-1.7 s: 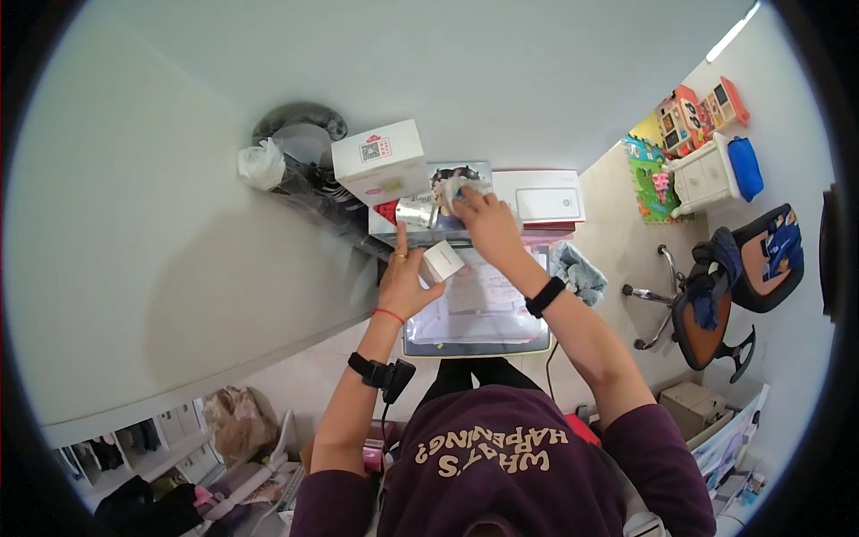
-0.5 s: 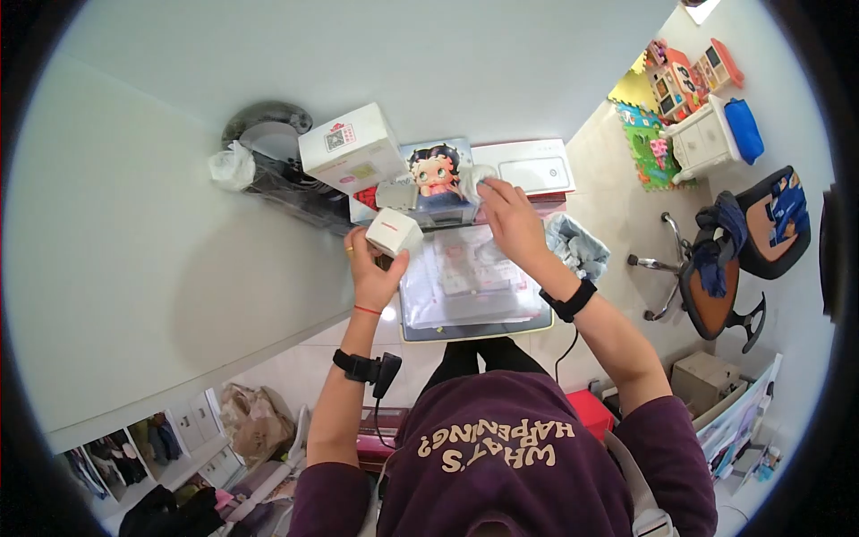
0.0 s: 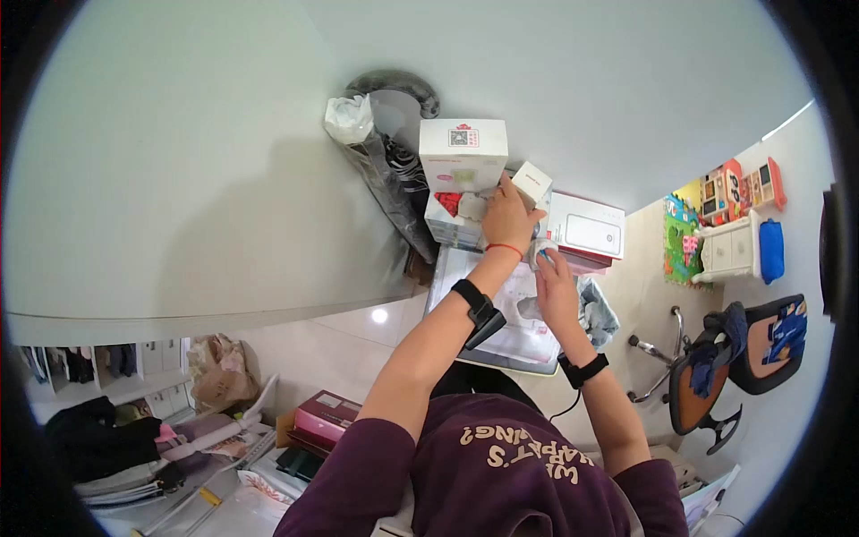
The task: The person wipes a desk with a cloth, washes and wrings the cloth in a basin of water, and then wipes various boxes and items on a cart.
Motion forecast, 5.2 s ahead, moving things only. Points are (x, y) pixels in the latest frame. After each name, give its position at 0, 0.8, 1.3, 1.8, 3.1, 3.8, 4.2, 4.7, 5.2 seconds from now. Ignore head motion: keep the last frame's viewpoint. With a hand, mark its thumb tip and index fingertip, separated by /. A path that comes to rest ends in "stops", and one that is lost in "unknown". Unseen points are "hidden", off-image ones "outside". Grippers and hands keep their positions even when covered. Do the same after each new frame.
grey-white wiping cloth: (541, 252) (508, 232) (494, 237) (514, 237) (537, 240) (555, 285) (579, 306) (530, 244) (588, 280)
red triangular item: (447, 203) (447, 203) (447, 203) (447, 203) (454, 199) (589, 218) stops
shiny silver metal container: (471, 207) (471, 207) (471, 207) (471, 207) (471, 207) (471, 207) (471, 207) (500, 228) (549, 280)
left hand: (539, 214)/(507, 176) (491, 213)/(463, 193) (479, 214)/(461, 204) (431, 235)/(435, 215) (457, 199)/(444, 192) (593, 218)/(589, 207) (524, 221)/(504, 205) (500, 241)/(485, 228) (557, 290)/(560, 276)
right hand: (540, 274)/(540, 257) (491, 259)/(488, 235) (469, 254)/(473, 234) (518, 256)/(515, 238) (535, 261)/(535, 245) (559, 300)/(560, 286) (582, 320)/(584, 309) (534, 257)/(534, 241) (567, 315)/(571, 283)

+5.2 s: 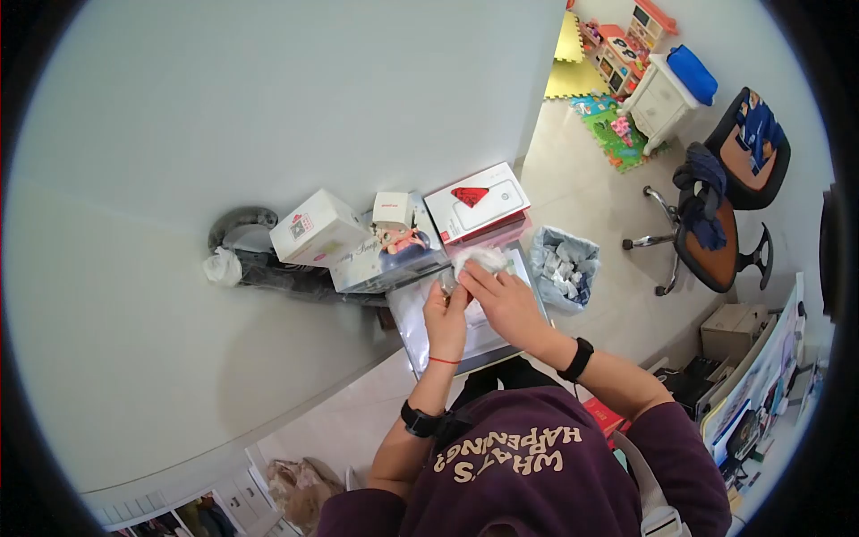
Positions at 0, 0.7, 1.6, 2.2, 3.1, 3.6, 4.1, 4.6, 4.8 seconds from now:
grey-white wiping cloth: (481, 260) (525, 247) (557, 351) (526, 286) (469, 304) (459, 285) (509, 308) (487, 230) (480, 237)
shiny silver metal container: (450, 282) (495, 270) (535, 294) (499, 301) (470, 312) (467, 306) (490, 273) (454, 205) (447, 204)
left hand: (462, 287)/(459, 272) (510, 285)/(509, 268) (526, 300)/(522, 282) (502, 298)/(494, 298) (448, 295)/(470, 298) (439, 279)/(471, 288) (485, 272)/(476, 269) (412, 222)/(376, 204) (409, 219)/(376, 204)
right hand: (485, 301)/(463, 276) (527, 288)/(522, 255) (565, 295)/(555, 284) (516, 285)/(518, 277) (472, 335)/(480, 325) (471, 306)/(462, 290) (496, 278)/(498, 274) (467, 197)/(474, 199) (460, 200)/(466, 208)

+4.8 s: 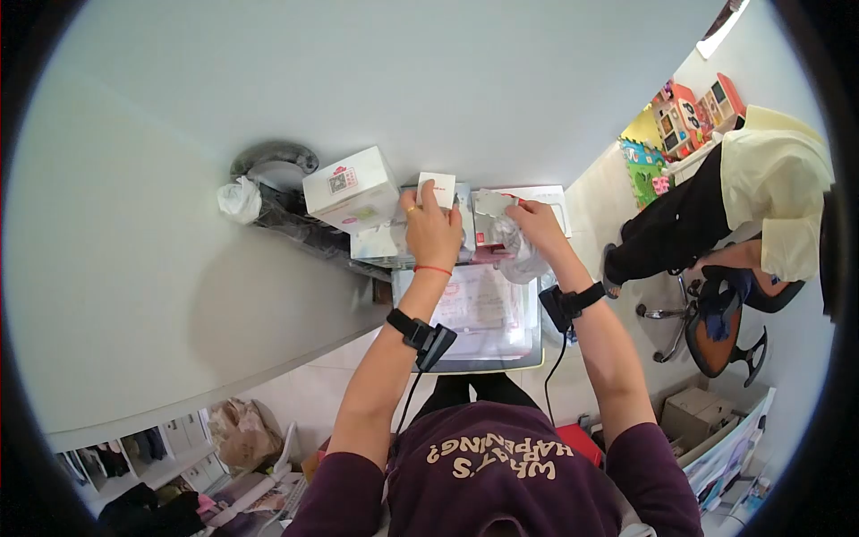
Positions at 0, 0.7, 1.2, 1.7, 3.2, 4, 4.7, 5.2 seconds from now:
grey-white wiping cloth: (517, 252) (501, 248) (472, 218) (492, 244) (350, 228) (387, 242) (364, 222) (410, 223)
tall white box with QR code: (352, 191) (352, 191) (352, 191) (352, 191) (281, 300) (312, 231) (279, 289) (347, 205)
shiny silver metal container: (493, 207) (486, 214) (470, 172) (494, 209) hidden hidden hidden hidden
left hand: (457, 211)/(428, 184) (459, 205)/(427, 183) (450, 226)/(406, 202) (455, 217)/(409, 200) (285, 332)/(228, 321) (315, 266)/(254, 241) (279, 325)/(222, 314) (337, 232)/(297, 201)
right hand: (511, 209)/(512, 218) (498, 207)/(494, 210) (471, 184)/(472, 168) (502, 213)/(501, 199) (369, 248)/(353, 239) (397, 263)/(387, 242) (358, 214)/(352, 199) (418, 250)/(408, 234)

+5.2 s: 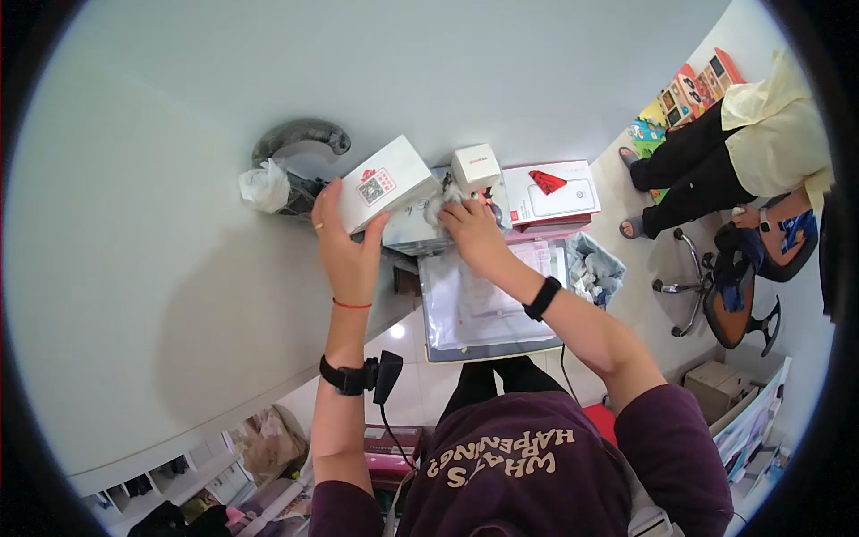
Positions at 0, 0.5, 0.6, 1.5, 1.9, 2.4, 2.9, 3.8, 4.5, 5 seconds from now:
grey-white wiping cloth: (446, 204) (522, 233) (517, 233) (503, 227) (493, 173) (500, 235) (583, 306) (517, 184) (568, 195) (643, 221)
small white cube box: (476, 168) (499, 186) (498, 186) (458, 177) stops
red triangular item: (546, 181) (546, 181) (546, 181) (546, 181) (546, 181) (546, 181) (554, 181) (540, 237) (555, 237) (567, 238)
flat white and red product box: (550, 192) (550, 192) (550, 192) (550, 192) (550, 192) (550, 192) (550, 192) (550, 192) (562, 191) (569, 192)
left hand: (379, 214)/(333, 182) (435, 235)/(399, 219) (480, 242)/(462, 213) (434, 215)/(371, 213) (474, 218)/(452, 198) (466, 218)/(456, 199) (554, 208)/(558, 181) (545, 243)/(522, 220) (558, 252)/(546, 211) (566, 249)/(553, 208)
right hand: (455, 231)/(444, 215) (524, 229)/(520, 222) (519, 222)/(522, 209) (474, 207)/(495, 180) (503, 186)/(503, 157) (518, 261)/(517, 239) (593, 308)/(591, 292) (524, 194)/(516, 179) (566, 190)/(562, 174) (647, 184)/(635, 193)

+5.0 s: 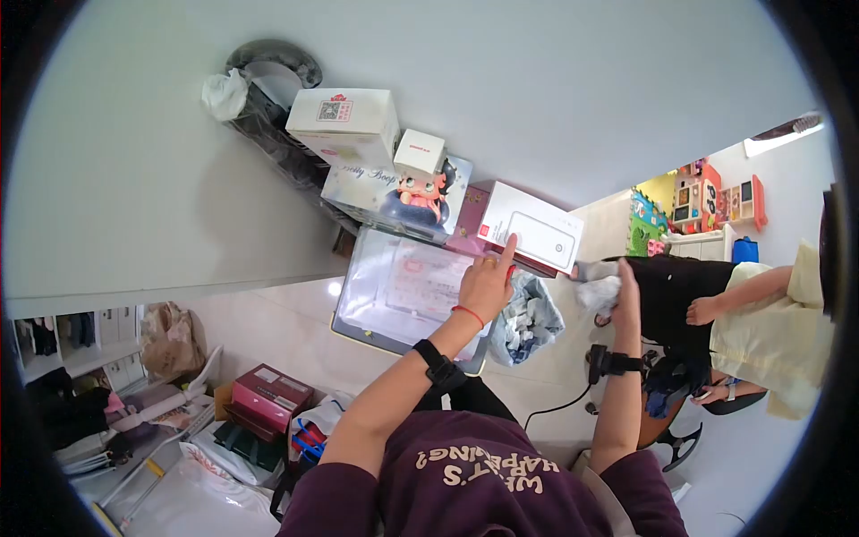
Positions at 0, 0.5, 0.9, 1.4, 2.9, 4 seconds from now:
grey-white wiping cloth: (599, 293) (544, 278) (476, 190) (564, 233) (524, 355) (547, 418)
red triangular item: (510, 271) (500, 271) hidden hidden (507, 213) (507, 213)
flat white and red product box: (532, 227) (510, 214) stops
left hand: (504, 282)/(508, 236) (495, 280)/(488, 230) (488, 278)/(491, 235) (493, 283)/(487, 229) (490, 282)/(483, 262) (390, 362)/(394, 369)
right hand: (619, 259)/(604, 262) (571, 241)/(551, 245) (484, 198)/(498, 174) (563, 232)/(570, 219) (525, 346)/(530, 342) (542, 410)/(547, 402)

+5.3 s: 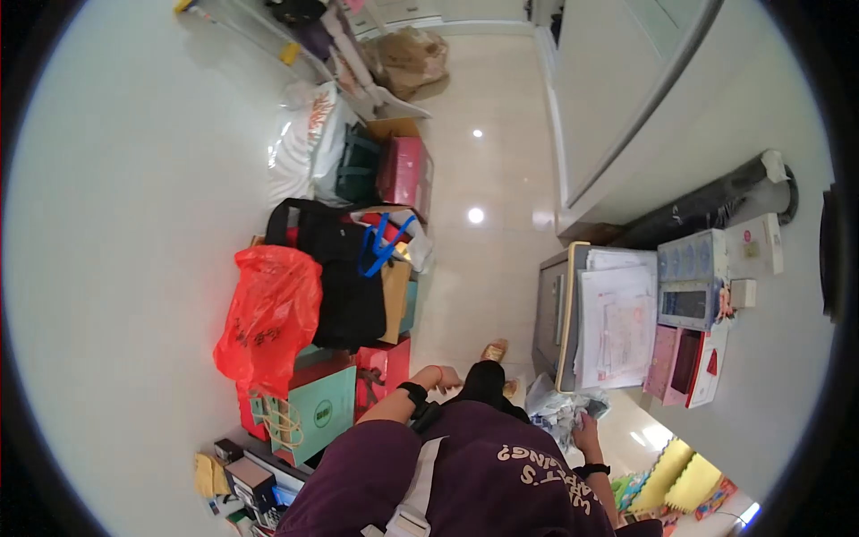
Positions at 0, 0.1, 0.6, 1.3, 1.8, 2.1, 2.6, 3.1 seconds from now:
grey-white wiping cloth: (574, 424) (581, 434) (579, 439) (595, 407) (598, 391) (610, 401) (630, 470) (606, 496)
left hand: (464, 386)/(454, 390) (456, 369)/(448, 369) (449, 342)/(444, 339) (440, 385)/(435, 384) (493, 446)/(484, 443) (474, 465)/(467, 469) (502, 424)/(494, 418) (512, 415)/(501, 412)
right hand: (574, 428)/(580, 411) (577, 440)/(586, 424) (571, 447)/(582, 433) (591, 413)/(594, 394) (600, 397)/(594, 382) (612, 410)/(607, 396) (627, 469)/(631, 457) (605, 497)/(610, 487)

